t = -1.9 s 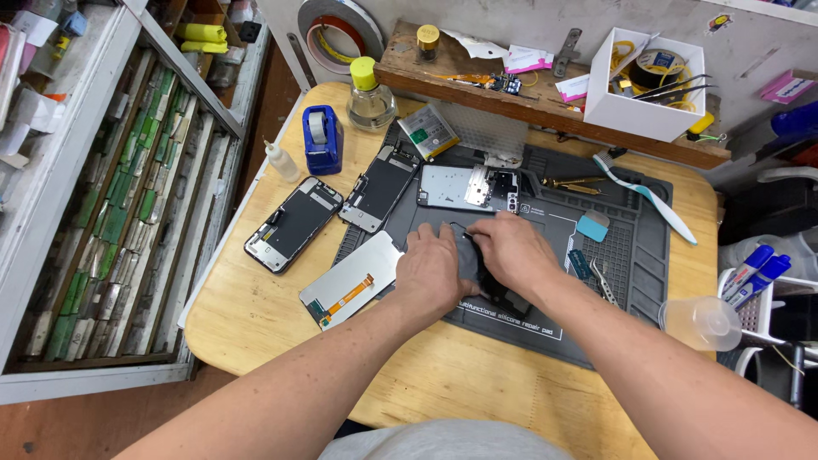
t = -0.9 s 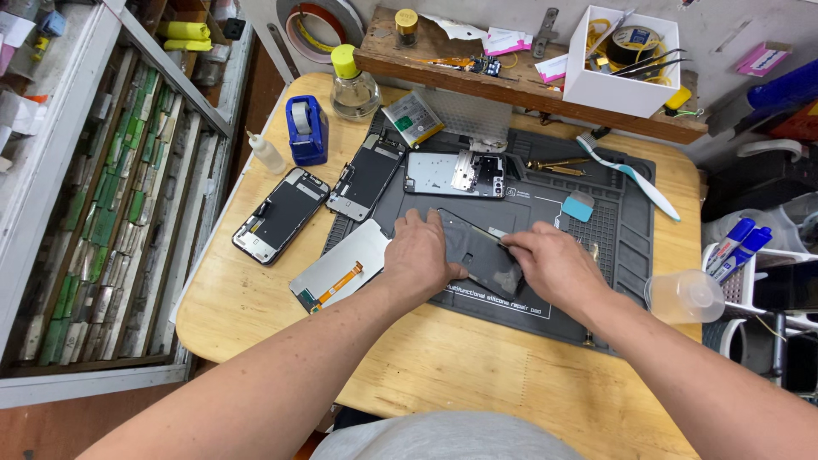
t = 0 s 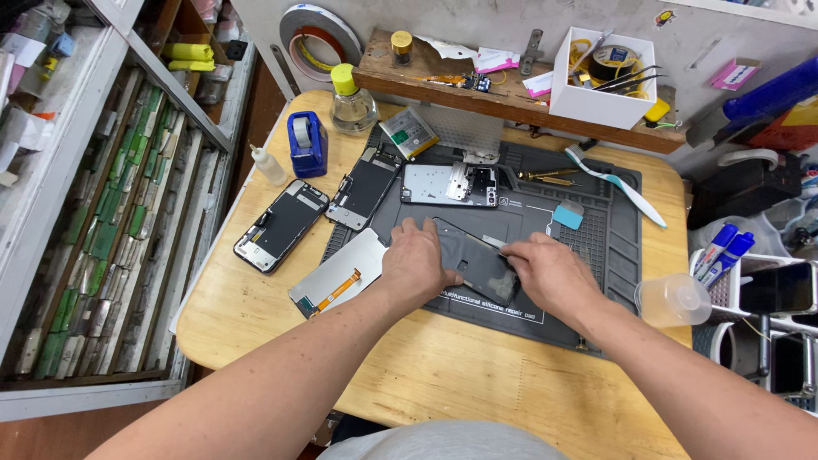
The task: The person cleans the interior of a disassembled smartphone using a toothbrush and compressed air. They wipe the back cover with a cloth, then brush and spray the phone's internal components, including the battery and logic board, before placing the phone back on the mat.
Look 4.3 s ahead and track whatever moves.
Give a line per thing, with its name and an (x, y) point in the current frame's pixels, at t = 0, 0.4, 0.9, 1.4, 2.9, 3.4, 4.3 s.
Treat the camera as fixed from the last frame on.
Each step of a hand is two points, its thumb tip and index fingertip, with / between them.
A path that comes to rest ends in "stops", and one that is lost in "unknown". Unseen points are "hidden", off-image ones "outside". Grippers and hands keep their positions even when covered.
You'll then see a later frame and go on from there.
flat metal scraper tool: (501, 253) (488, 245) (448, 224) (467, 235) (451, 226) (496, 253) (549, 276)
left hand: (461, 286)/(427, 230) (460, 286)/(428, 236) (459, 285)/(427, 236) (461, 285)/(426, 230) (460, 286)/(426, 225) (464, 290)/(428, 231) (489, 297)/(462, 250)
right hand: (512, 261)/(504, 254) (498, 252)/(491, 245) (458, 228)/(452, 223) (476, 238)/(470, 233) (461, 229)/(455, 225) (506, 255)/(498, 247) (552, 285)/(551, 268)

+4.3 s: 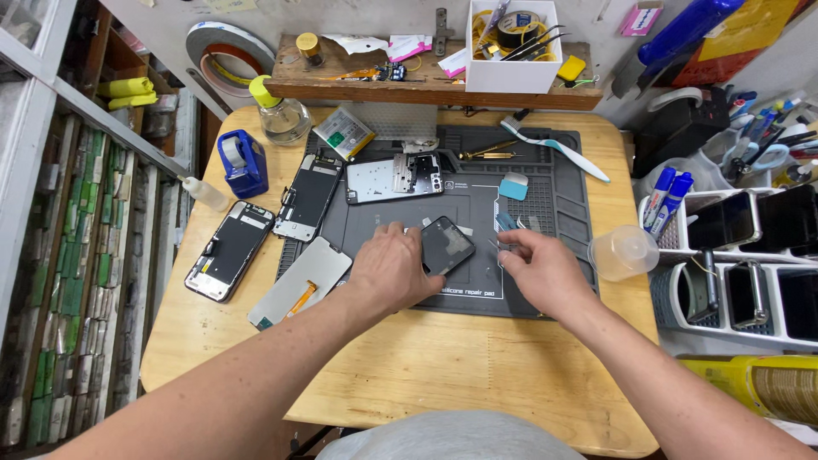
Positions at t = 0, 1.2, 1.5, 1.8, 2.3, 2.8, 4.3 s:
flat metal scraper tool: (498, 249) (470, 249) (466, 246) (438, 226) (433, 226) (435, 227) (481, 251)
left hand: (440, 281)/(409, 239) (454, 283)/(418, 241) (453, 287)/(417, 244) (456, 281)/(420, 235) (454, 283)/(421, 237) (455, 285)/(422, 236) (407, 253)/(404, 249)
right hand: (502, 257)/(500, 241) (477, 256)/(472, 246) (474, 252)/(467, 244) (449, 232)/(444, 226) (446, 232)/(441, 226) (446, 233)/(443, 228) (484, 260)/(480, 244)

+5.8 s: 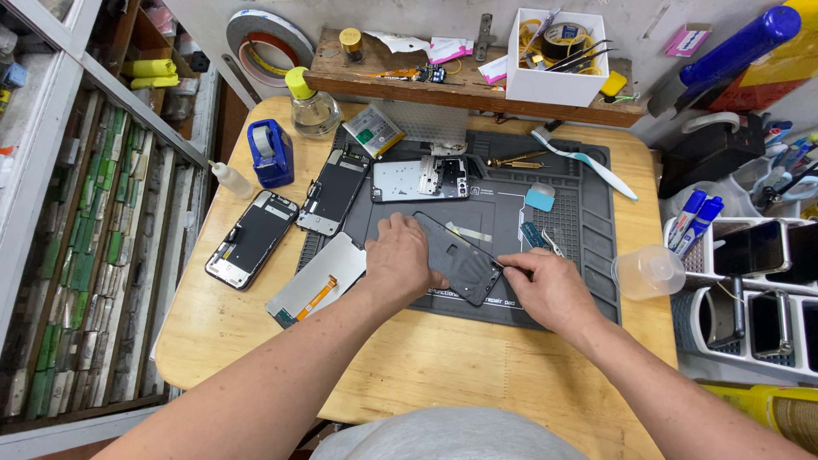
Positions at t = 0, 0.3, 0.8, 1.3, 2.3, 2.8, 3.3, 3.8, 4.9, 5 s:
flat metal scraper tool: (498, 263) (498, 263) (496, 262) (474, 246) (435, 224) (428, 197) (492, 222) (510, 232) (521, 242) (521, 242)
small crumpled grey-white cloth: (449, 148) (449, 148) (449, 148) (449, 148) (449, 148) (449, 148) (449, 148) (435, 172) (534, 180) (554, 204)
left hand: (449, 289)/(412, 235) (449, 290)/(411, 235) (448, 291)/(410, 233) (448, 290)/(410, 231) (445, 287)/(411, 230) (448, 287)/(413, 233) (451, 293)/(415, 215) (437, 170)/(428, 169) (521, 174)/(516, 164) (554, 194)/(550, 184)
right hand: (507, 272)/(500, 261) (507, 271)/(500, 260) (504, 270)/(498, 261) (484, 254)/(478, 247) (443, 228)/(437, 220) (432, 203)/(431, 195) (500, 227)/(502, 215) (520, 249)/(521, 234) (564, 189)/(561, 168) (575, 198)/(572, 181)

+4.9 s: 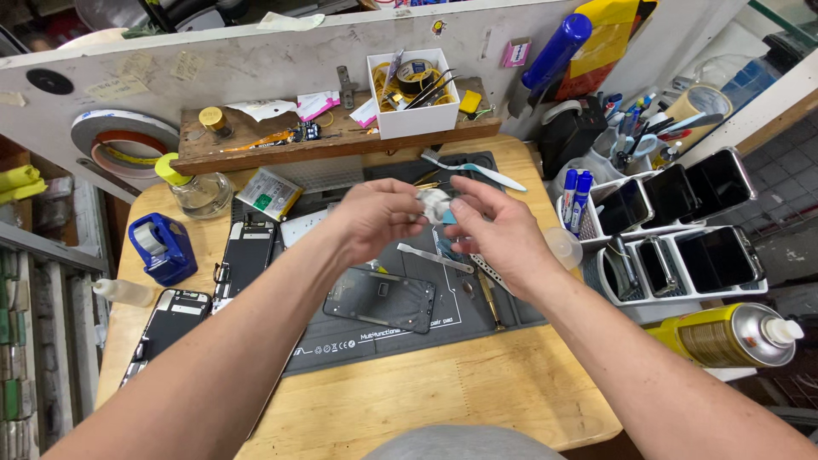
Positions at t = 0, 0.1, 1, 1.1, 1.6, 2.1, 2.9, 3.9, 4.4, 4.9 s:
dark phone back cover: (380, 299) (380, 299) (380, 299) (380, 299) (380, 299) (393, 308) (399, 313) (404, 309) stops
small crumpled grey-white cloth: (435, 204) (458, 221) (798, 336) (796, 338) (582, 292) (439, 261) (368, 282) (359, 271) (373, 280) (403, 276)
left hand: (420, 204)/(413, 196) (452, 215)/(446, 206) (735, 342)/(732, 327) (729, 342)/(728, 328) (589, 318)/(589, 306) (363, 342)/(341, 280) (365, 341)/(339, 297) (365, 311)/(347, 291) (365, 314)/(348, 301) (366, 315)/(348, 299)
right hand: (455, 210)/(450, 190) (467, 216)/(461, 200) (810, 342)/outside (807, 340)/(814, 330) (815, 328)/outside (439, 269)/(435, 258) (368, 282)/(370, 278) (360, 272)/(361, 265) (374, 279)/(374, 274) (404, 280)/(403, 275)

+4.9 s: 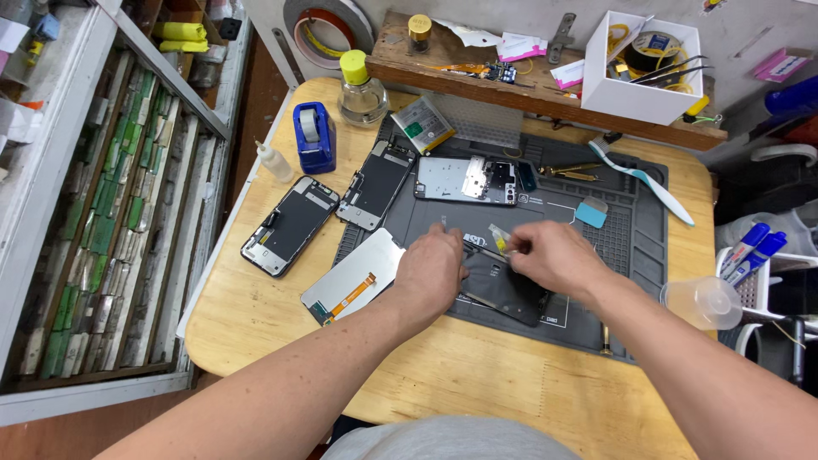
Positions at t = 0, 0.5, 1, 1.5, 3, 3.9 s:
dark phone back cover: (498, 285) (501, 288) (505, 289) (506, 287) (517, 287) (521, 264)
small crumpled grey-white cloth: (510, 253) (561, 254) (556, 272) (573, 279) (556, 299) (594, 266)
left hand: (463, 274)/(451, 251) (461, 274)/(463, 245) (464, 278)/(462, 246) (470, 268)/(466, 239) (506, 319)/(495, 272) (510, 296)/(489, 245)
right hand: (512, 257)/(511, 252) (567, 262)/(561, 258) (561, 280)/(559, 276) (582, 280)/(581, 276) (560, 300)/(564, 301) (641, 262)/(644, 262)

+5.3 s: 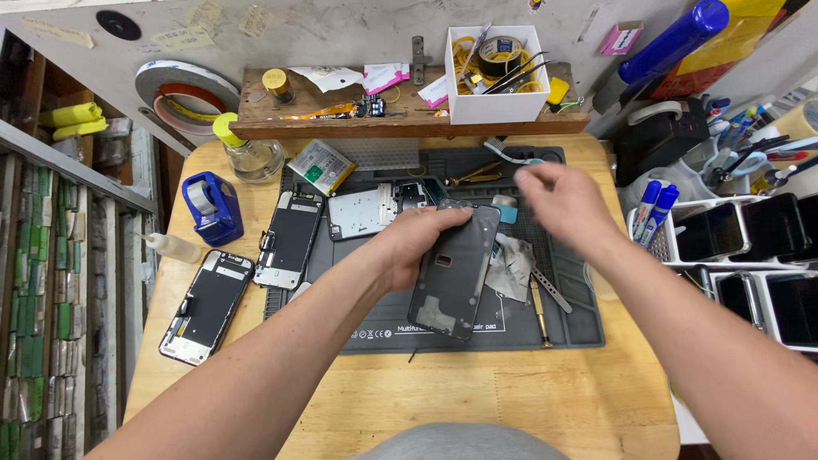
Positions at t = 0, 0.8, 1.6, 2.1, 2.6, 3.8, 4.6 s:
dark phone back cover: (454, 271) (508, 273) (719, 393) (718, 402) (644, 357) (506, 290) (436, 307)
white and teal toothbrush: (527, 161) (599, 245) outside outside outside (704, 267) (543, 214)
left hand: (472, 208)/(478, 229) (528, 204)/(537, 225) (805, 349)/(798, 380) (816, 365)/(794, 379) (749, 324)/(719, 332) (532, 228)/(534, 246) (399, 287)/(391, 287)
right hand: (520, 182)/(522, 177) (587, 234)/(582, 227) outside outside outside (685, 286)/(691, 232) (524, 257)/(521, 233)

